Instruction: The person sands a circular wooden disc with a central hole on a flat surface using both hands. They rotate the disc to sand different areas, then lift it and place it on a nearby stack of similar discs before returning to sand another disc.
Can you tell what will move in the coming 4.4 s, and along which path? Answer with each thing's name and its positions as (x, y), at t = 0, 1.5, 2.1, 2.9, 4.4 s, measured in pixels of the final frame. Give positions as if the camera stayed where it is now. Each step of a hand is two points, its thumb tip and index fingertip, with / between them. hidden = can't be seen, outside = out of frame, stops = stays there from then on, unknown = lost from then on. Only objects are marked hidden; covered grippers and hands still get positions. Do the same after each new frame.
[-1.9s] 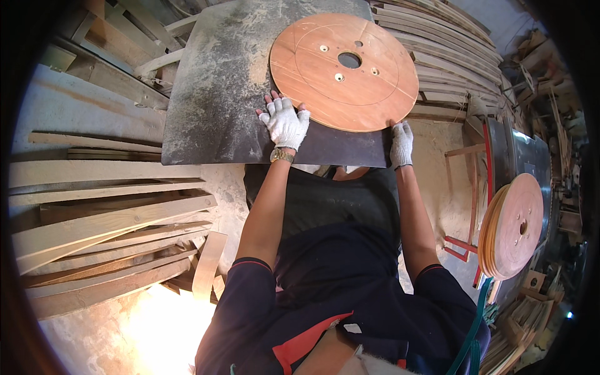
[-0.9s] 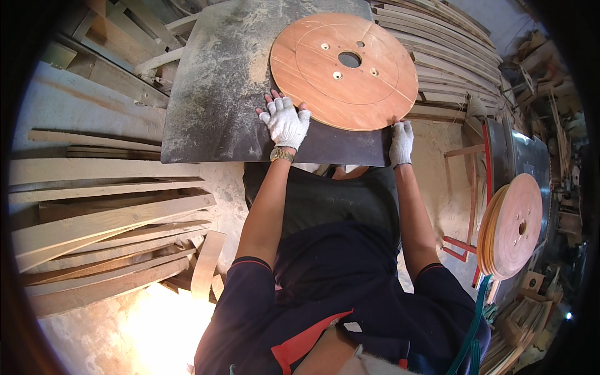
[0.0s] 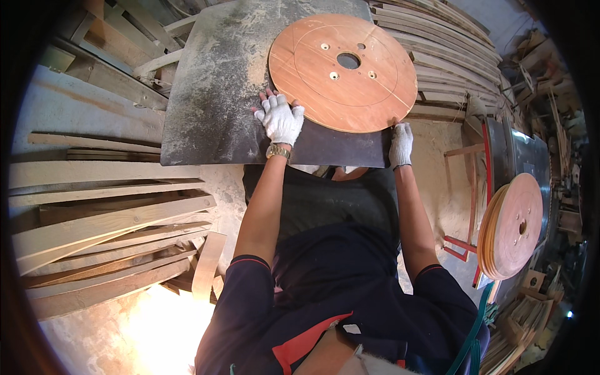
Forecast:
left hand: (297, 104)/(278, 95) (301, 107)/(280, 98) (304, 109)/(282, 101) (305, 110)/(284, 102) (309, 112)/(284, 100)

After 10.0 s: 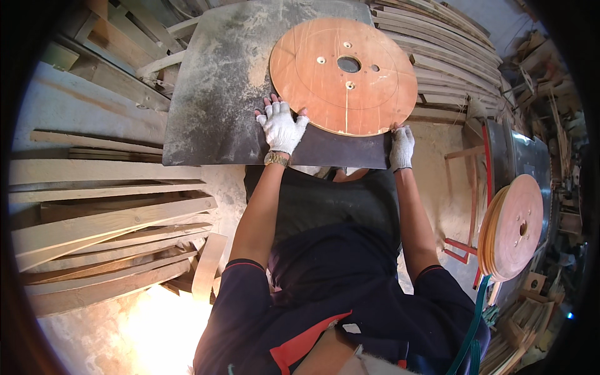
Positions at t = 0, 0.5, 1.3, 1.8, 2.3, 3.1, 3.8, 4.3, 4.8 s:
left hand: (303, 111)/(282, 103) (301, 109)/(279, 99) (301, 109)/(280, 99) (299, 107)/(279, 97) (298, 106)/(279, 95) (312, 115)/(286, 105) (311, 111)/(284, 98) (311, 109)/(285, 97) (315, 114)/(288, 102)

